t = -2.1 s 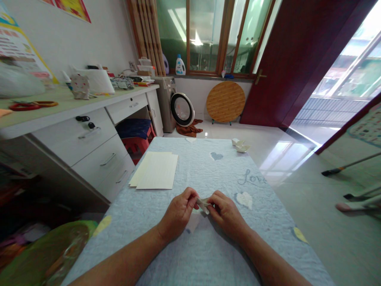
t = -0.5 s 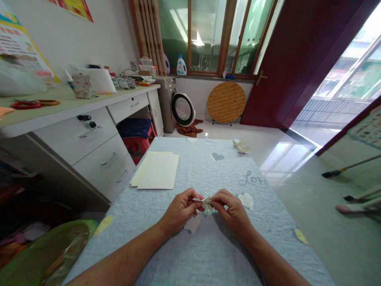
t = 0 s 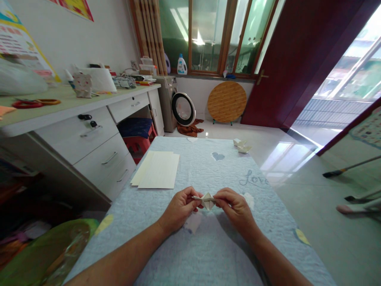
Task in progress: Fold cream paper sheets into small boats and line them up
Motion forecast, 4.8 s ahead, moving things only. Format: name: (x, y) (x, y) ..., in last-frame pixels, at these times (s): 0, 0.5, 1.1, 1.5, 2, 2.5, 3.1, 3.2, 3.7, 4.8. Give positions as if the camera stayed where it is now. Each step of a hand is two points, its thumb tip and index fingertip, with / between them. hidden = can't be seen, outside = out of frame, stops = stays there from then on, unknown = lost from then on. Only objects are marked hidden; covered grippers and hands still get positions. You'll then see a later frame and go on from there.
cream paper boat: (207, 200) (208, 198) (207, 201) (205, 203) (203, 202) (205, 203) (204, 203) (204, 203) (204, 204) (205, 208)
left hand: (205, 200)/(201, 202) (200, 193)/(194, 195) (205, 200)/(199, 200) (205, 209)/(204, 203) (204, 210)/(206, 199) (205, 207)/(202, 207) (207, 205)/(205, 207) (206, 204)/(204, 206) (199, 195)/(198, 200) (207, 204)/(202, 214)
right hand: (216, 199)/(213, 202) (220, 200)/(219, 201) (212, 207)/(211, 206) (212, 209)/(210, 204) (211, 206)/(204, 208) (212, 206)/(210, 202) (208, 206)/(209, 211) (208, 205)/(210, 212) stops

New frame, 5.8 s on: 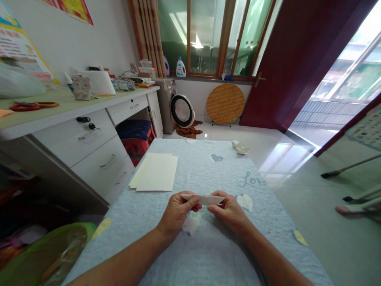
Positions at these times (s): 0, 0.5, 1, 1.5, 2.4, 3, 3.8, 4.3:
cream paper boat: (206, 200) (206, 200) (207, 199) (206, 202) (205, 201) (206, 208) (205, 210) (204, 213)
left hand: (201, 197)/(200, 201) (203, 203)/(201, 211) (197, 200)/(193, 208) (200, 207)/(199, 199) (201, 205)/(199, 211) (206, 216)/(206, 217) (207, 213)/(207, 202) (208, 217)/(208, 203)
right hand: (208, 206)/(211, 204) (212, 201)/(218, 209) (219, 199)/(225, 208) (216, 201)/(223, 209) (220, 193)/(216, 195) (208, 205)/(210, 202) stops

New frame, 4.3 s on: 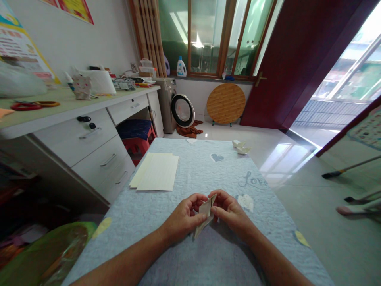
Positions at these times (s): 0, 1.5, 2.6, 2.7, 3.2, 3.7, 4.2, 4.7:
left hand: (209, 217)/(209, 203) (208, 211)/(202, 222) (204, 203)/(209, 214) (208, 210)/(211, 211) (211, 219)/(209, 206) (211, 220)/(209, 205) (211, 218)/(209, 202) (210, 217)/(209, 200)

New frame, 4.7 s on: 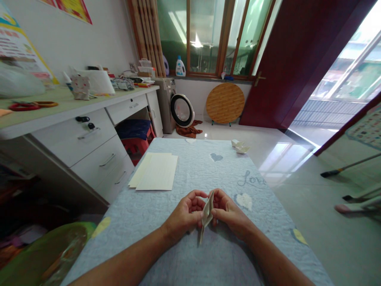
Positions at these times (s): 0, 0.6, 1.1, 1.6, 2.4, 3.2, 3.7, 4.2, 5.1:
cream paper boat: (207, 214) (204, 216) (203, 216) (206, 218) (207, 217) (204, 218) (204, 222) (209, 205) (208, 203)
left hand: (208, 216)/(207, 199) (206, 214)/(208, 198) (206, 215)/(207, 195) (211, 214)/(208, 198) (202, 218)/(207, 197) (200, 218)/(208, 198) (203, 214)/(210, 206) (202, 220)/(208, 210) (199, 210)/(204, 207)
right hand: (208, 212)/(210, 201) (204, 215)/(207, 204) (206, 214)/(207, 203) (208, 212)/(210, 206) (211, 212)/(210, 206) (212, 210)/(207, 199) (210, 204)/(212, 209) (218, 194)/(218, 196) (224, 200)/(217, 200)

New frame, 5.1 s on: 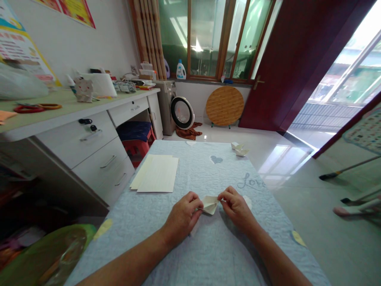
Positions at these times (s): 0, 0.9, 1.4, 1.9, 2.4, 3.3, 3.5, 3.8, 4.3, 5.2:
cream paper boat: (210, 205) (207, 204) (236, 171) (246, 158) stops
left hand: (200, 212)/(205, 209) (199, 213)/(203, 204) (197, 219)/(203, 194) (197, 220)/(205, 198) (197, 220)/(205, 202) (186, 209)/(194, 209) (177, 213)/(184, 212) (154, 194)/(159, 194) (151, 197)/(156, 198) (143, 182)/(134, 177)
right hand: (224, 202)/(217, 202) (215, 214)/(210, 217) (240, 179)/(237, 180) (249, 164)/(246, 166) (248, 163)/(247, 165) (207, 193)/(203, 189) (195, 193)/(190, 189) (168, 198)/(169, 177) (161, 193)/(162, 179) (168, 189)/(166, 183)

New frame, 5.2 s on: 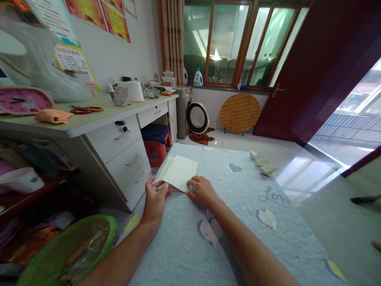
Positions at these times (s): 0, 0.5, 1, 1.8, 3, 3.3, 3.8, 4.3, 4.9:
cream paper sheet: (180, 172) (182, 171) (182, 171) (196, 168) (228, 186) (231, 204) (234, 218) (230, 216) (228, 216)
left hand: (167, 183)/(159, 177) (173, 182)/(175, 178) (172, 185)/(172, 177) (188, 199)/(191, 187) (190, 204)/(195, 189) (215, 219)/(223, 207) (216, 225)/(220, 223) (213, 221)/(213, 207) (211, 220)/(216, 216)
right hand: (188, 192)/(186, 186) (177, 192)/(182, 179) (179, 189)/(181, 178) (198, 178)/(194, 176) (244, 190)/(243, 188) (243, 213)/(239, 206) (245, 234)/(241, 208) (243, 219)/(240, 225) (244, 217)/(242, 204)

